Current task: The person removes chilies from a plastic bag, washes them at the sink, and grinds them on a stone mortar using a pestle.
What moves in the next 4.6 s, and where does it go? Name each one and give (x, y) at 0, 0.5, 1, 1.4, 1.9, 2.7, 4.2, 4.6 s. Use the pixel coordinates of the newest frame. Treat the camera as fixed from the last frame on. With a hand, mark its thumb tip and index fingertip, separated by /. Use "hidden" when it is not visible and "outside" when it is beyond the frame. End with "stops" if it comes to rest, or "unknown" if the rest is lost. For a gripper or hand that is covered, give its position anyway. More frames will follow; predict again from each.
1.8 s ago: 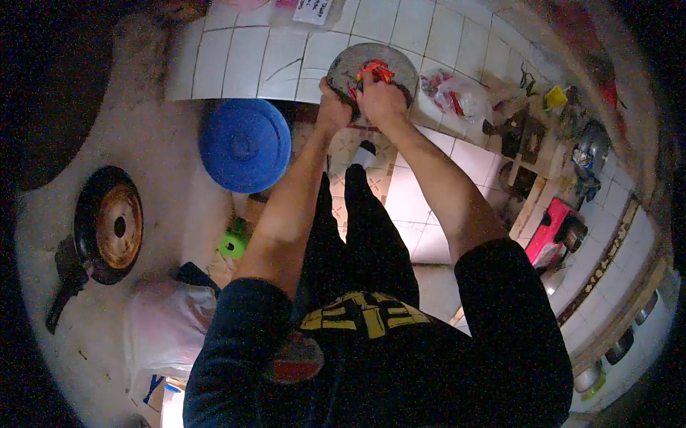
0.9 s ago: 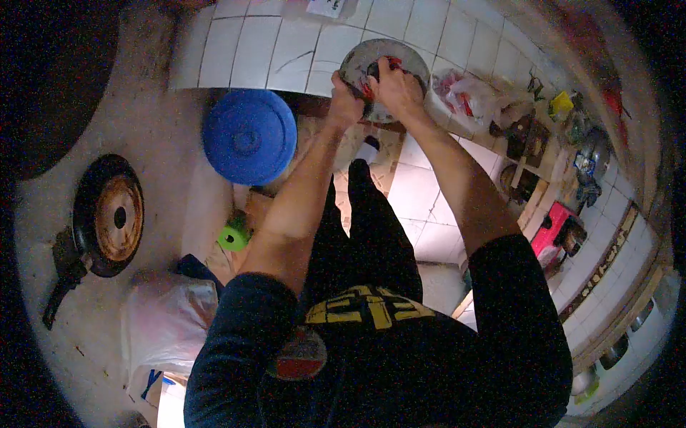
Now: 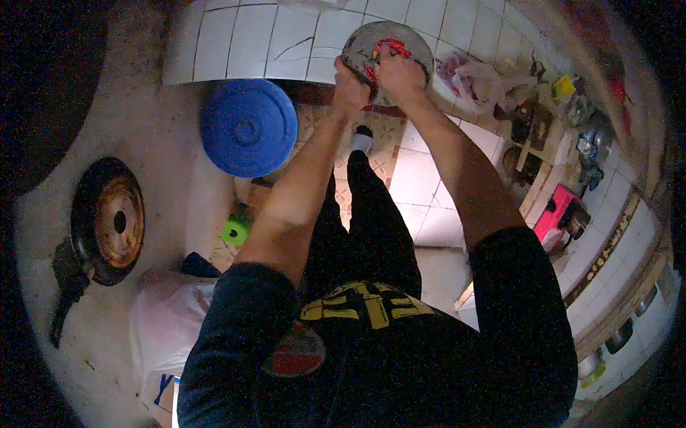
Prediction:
right hand: (375, 65)/(388, 53) (378, 66)/(386, 51) (381, 56)/(395, 44) (369, 50)/(384, 37) (376, 56)/(387, 41) (379, 65)/(392, 52) (381, 58)/(395, 47) (382, 55)/(393, 40)

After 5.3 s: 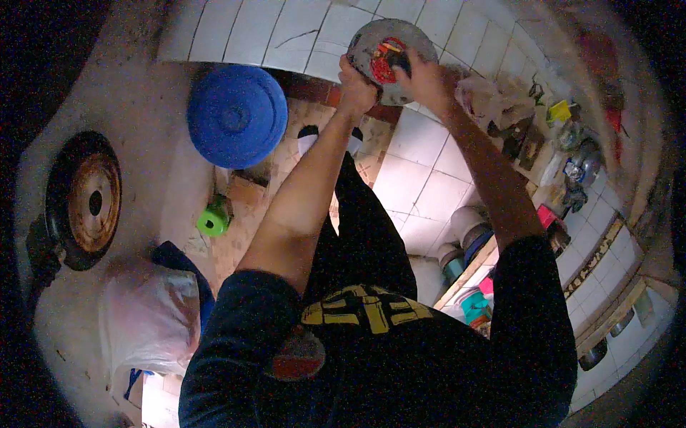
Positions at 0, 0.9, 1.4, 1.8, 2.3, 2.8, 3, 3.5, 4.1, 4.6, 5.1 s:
dark stone pestle: (400, 61) (392, 60) (393, 57) (387, 51) (388, 52) (399, 59) (398, 47) (390, 48) (388, 50) (418, 62) (397, 54)
right hand: (397, 66)/(413, 52) (382, 63)/(401, 49) (384, 60)/(404, 46) (380, 57)/(395, 44) (381, 57)/(395, 43) (394, 61)/(408, 47) (393, 49)/(408, 35) (380, 56)/(390, 36) (386, 57)/(397, 41) (415, 64)/(426, 56) (390, 60)/(405, 46)

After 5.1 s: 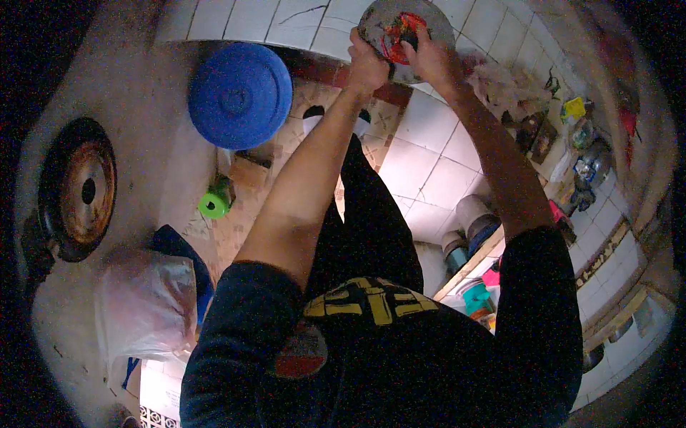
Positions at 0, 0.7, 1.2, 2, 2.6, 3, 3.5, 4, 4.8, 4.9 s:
dark stone pestle: (409, 40) (409, 35) (396, 32) (420, 31) (403, 35) (405, 34) (402, 34) (401, 35) (406, 38) (406, 42)
right hand: (402, 45)/(418, 32) (403, 36)/(418, 22) (392, 38)/(405, 23) (411, 27)/(425, 14) (397, 40)/(408, 21) (399, 37)/(415, 23) (397, 39)/(413, 21) (394, 40)/(406, 22) (402, 41)/(415, 26) (398, 44)/(410, 25)

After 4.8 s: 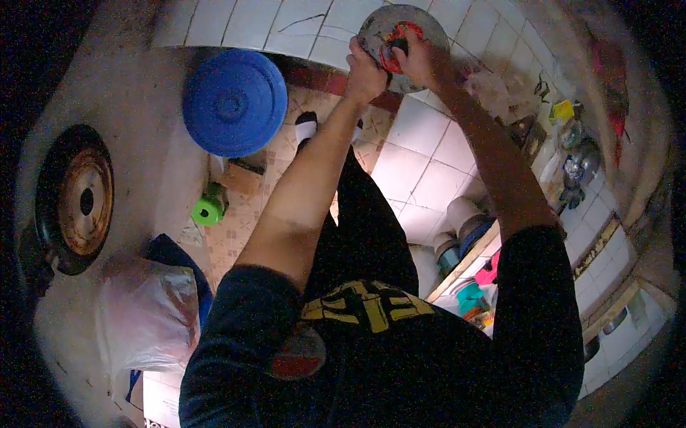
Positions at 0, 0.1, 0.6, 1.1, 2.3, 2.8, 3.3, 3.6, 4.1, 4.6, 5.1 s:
dark stone pestle: (400, 46) (399, 50) (394, 48) (419, 46) (405, 27) (401, 33) (396, 40) (419, 38) (403, 48) (405, 45) (411, 46)
right hand: (395, 49)/(409, 34) (392, 52)/(404, 34) (390, 52)/(404, 36) (407, 48)/(418, 33) (402, 38)/(412, 23) (396, 42)/(412, 35) (392, 49)/(402, 29) (409, 38)/(423, 27) (397, 55)/(411, 43) (400, 52)/(413, 40) (403, 48)/(415, 34)

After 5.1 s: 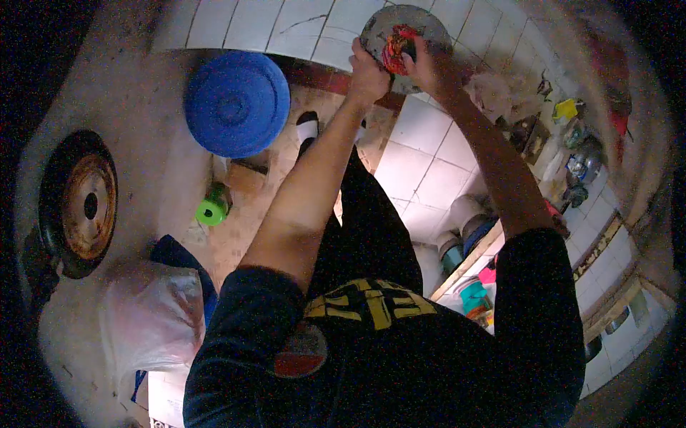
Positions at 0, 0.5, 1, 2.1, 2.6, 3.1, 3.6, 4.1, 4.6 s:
dark stone pestle: (409, 49) (407, 46) (403, 35) (402, 45) (398, 38) (399, 39) (400, 41) (398, 50) (408, 39)
right hand: (401, 52)/(413, 38) (396, 45)/(407, 27) (396, 38)/(412, 29) (393, 42)/(404, 32) (392, 45)/(405, 33) (394, 45)/(407, 32) (395, 48)/(405, 36) (398, 42)/(410, 31) (402, 43)/(415, 32)

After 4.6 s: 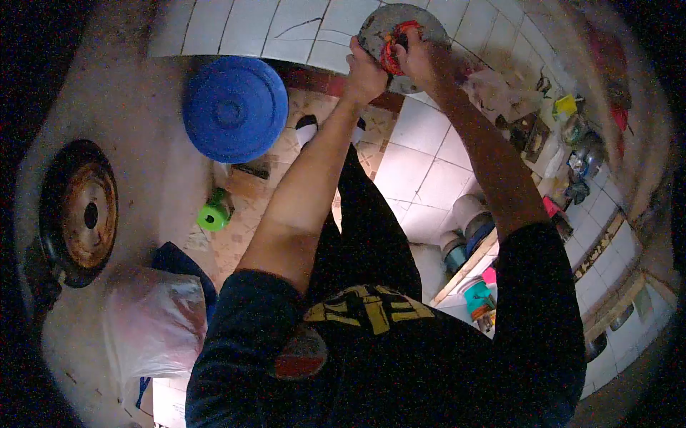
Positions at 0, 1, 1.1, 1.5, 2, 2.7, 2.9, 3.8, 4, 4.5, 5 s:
dark stone pestle: (402, 41) (391, 44) (394, 44) (400, 41) (393, 41) (398, 47) (402, 44) (392, 50) (419, 37) (418, 44) (396, 49)
right hand: (396, 45)/(408, 34) (385, 45)/(400, 36) (384, 43)/(397, 40) (391, 41)/(410, 32) (387, 39)/(403, 30) (388, 50)/(401, 39) (397, 40)/(414, 31) (385, 55)/(395, 41) (408, 39)/(422, 34) (407, 43)/(414, 39) (392, 56)/(405, 47)

